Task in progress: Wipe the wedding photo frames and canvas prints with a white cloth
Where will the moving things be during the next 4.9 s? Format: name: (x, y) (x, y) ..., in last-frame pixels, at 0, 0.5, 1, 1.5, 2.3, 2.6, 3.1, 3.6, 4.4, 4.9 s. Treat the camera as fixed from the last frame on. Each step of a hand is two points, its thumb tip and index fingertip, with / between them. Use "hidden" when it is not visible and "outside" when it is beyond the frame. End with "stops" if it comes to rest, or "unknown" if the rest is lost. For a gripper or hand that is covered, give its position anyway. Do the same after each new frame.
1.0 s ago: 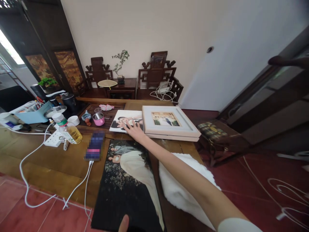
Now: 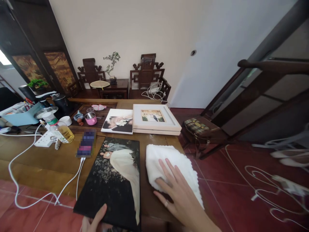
large black wedding photo print: (115, 177) (120, 186) (143, 186) (147, 174) (149, 174) (149, 174) (149, 175) (147, 173) stops
white cloth: (171, 174) (186, 155) (198, 163) (176, 161) (166, 150) (168, 153) (176, 157) (176, 187) (174, 177) (174, 186)
left hand: (107, 203)/(99, 194) (96, 201)/(95, 191) (111, 177)/(113, 168) (120, 165)/(114, 163) (124, 166)/(123, 152) (124, 166)/(127, 155) (126, 168)/(126, 155) stops
right hand: (161, 188)/(157, 186) (194, 175)/(189, 174) (206, 183)/(201, 194) (178, 177)/(162, 166) (169, 164)/(153, 157) (172, 170)/(155, 162) (180, 177)/(162, 167) (193, 222)/(168, 212) (187, 210)/(164, 199) (186, 220)/(164, 210)

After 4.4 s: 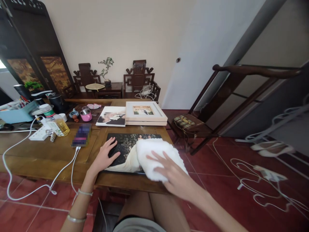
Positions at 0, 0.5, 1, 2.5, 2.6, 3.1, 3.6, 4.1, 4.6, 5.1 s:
white cloth: (160, 159) (160, 166) (153, 141) (158, 142) (161, 153) (154, 135) (160, 176) (148, 147) (143, 137) (139, 165)
left hand: (119, 153)/(119, 141) (119, 152)/(119, 141) (119, 152)/(119, 141) (117, 150)/(119, 141) (117, 150)/(119, 142) (117, 150)/(119, 142) (117, 150)/(119, 142) (117, 150)/(118, 140) (115, 148)/(118, 141) (114, 148)/(117, 140)
right hand: (170, 180)/(151, 174) (169, 187)/(151, 183) (154, 155)/(141, 150) (159, 155)/(149, 151) (166, 172)/(153, 169) (155, 146)/(146, 143) (173, 203)/(156, 199) (146, 162)/(134, 155) (139, 148)/(130, 143) (143, 186)/(129, 181)

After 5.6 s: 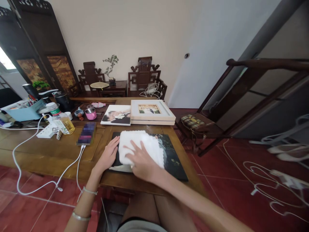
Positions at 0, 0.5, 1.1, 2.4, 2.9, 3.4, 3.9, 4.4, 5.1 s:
white cloth: (141, 149) (162, 144) (156, 151) (173, 168) (162, 135) (172, 174) (164, 143) (165, 146) (164, 156)
right hand: (135, 166)/(125, 160) (152, 154)/(145, 148) (156, 168)/(144, 163) (182, 191)/(168, 189) (162, 144)/(152, 140) (186, 200)/(174, 200) (164, 155)/(155, 152) (167, 160)/(159, 158) (167, 173)/(157, 172)

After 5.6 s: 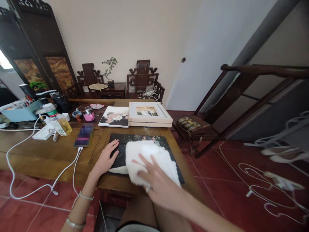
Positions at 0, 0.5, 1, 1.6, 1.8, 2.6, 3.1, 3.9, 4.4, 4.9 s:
white cloth: (151, 164) (146, 137) (144, 160) (143, 171) (154, 157) (148, 146) (137, 137) (162, 148) (173, 174) (161, 136)
right hand: (151, 185)/(136, 179) (138, 145)/(133, 142) (142, 177)/(133, 171) (144, 195)/(130, 190) (150, 172)/(141, 168) (141, 155)/(135, 153) (129, 141)/(127, 137) (164, 161)/(158, 156) (178, 196)/(171, 196) (156, 145)/(153, 144)

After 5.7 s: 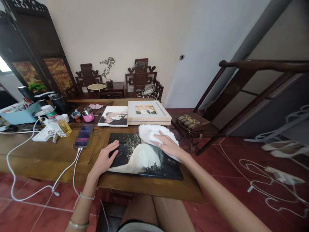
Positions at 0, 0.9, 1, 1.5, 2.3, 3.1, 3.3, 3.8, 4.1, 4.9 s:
white cloth: (158, 138) (152, 138) (152, 150) (148, 137) (145, 137) (148, 137) (135, 150) (146, 141) (126, 135) (168, 171)
left hand: (118, 151)/(122, 144) (118, 151)/(122, 144) (119, 151)/(122, 144) (118, 151)/(122, 145) (118, 151)/(122, 144) (118, 149)/(120, 142) (112, 146)/(114, 136) (119, 151)/(121, 143) stops
right hand: (152, 143)/(150, 140) (144, 147)/(140, 146) (148, 163)/(140, 161) (142, 145)/(138, 144) (138, 145)/(133, 142) (138, 146)/(133, 141) (130, 168)/(120, 163) (137, 147)/(133, 146) (116, 139)/(116, 135) (168, 189)/(164, 190)

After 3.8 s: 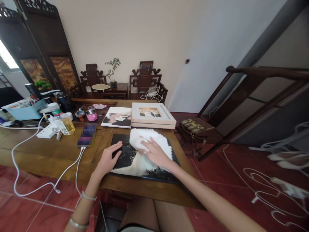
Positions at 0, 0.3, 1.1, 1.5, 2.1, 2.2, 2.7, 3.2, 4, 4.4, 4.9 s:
white cloth: (150, 143) (129, 136) (172, 174) (165, 140) (166, 151) (165, 140) (170, 178) (157, 142) (145, 147) (166, 152) (134, 161)
left hand: (122, 151)/(125, 144) (121, 151)/(124, 146) (121, 151)/(125, 145) (121, 151)/(124, 145) (122, 151)/(125, 145) (122, 151)/(125, 145) (122, 151)/(125, 145) (122, 151)/(125, 145) (121, 150)/(124, 144) (121, 150)/(124, 144) (113, 146)/(117, 137)
right hand: (141, 149)/(137, 147) (120, 139)/(119, 135) (172, 194)/(167, 194) (159, 147)/(155, 146) (162, 162)/(157, 161) (159, 148)/(155, 148) (169, 199)/(161, 198) (147, 151)/(142, 147) (136, 160)/(129, 154) (163, 165)/(156, 163) (132, 184)/(121, 182)

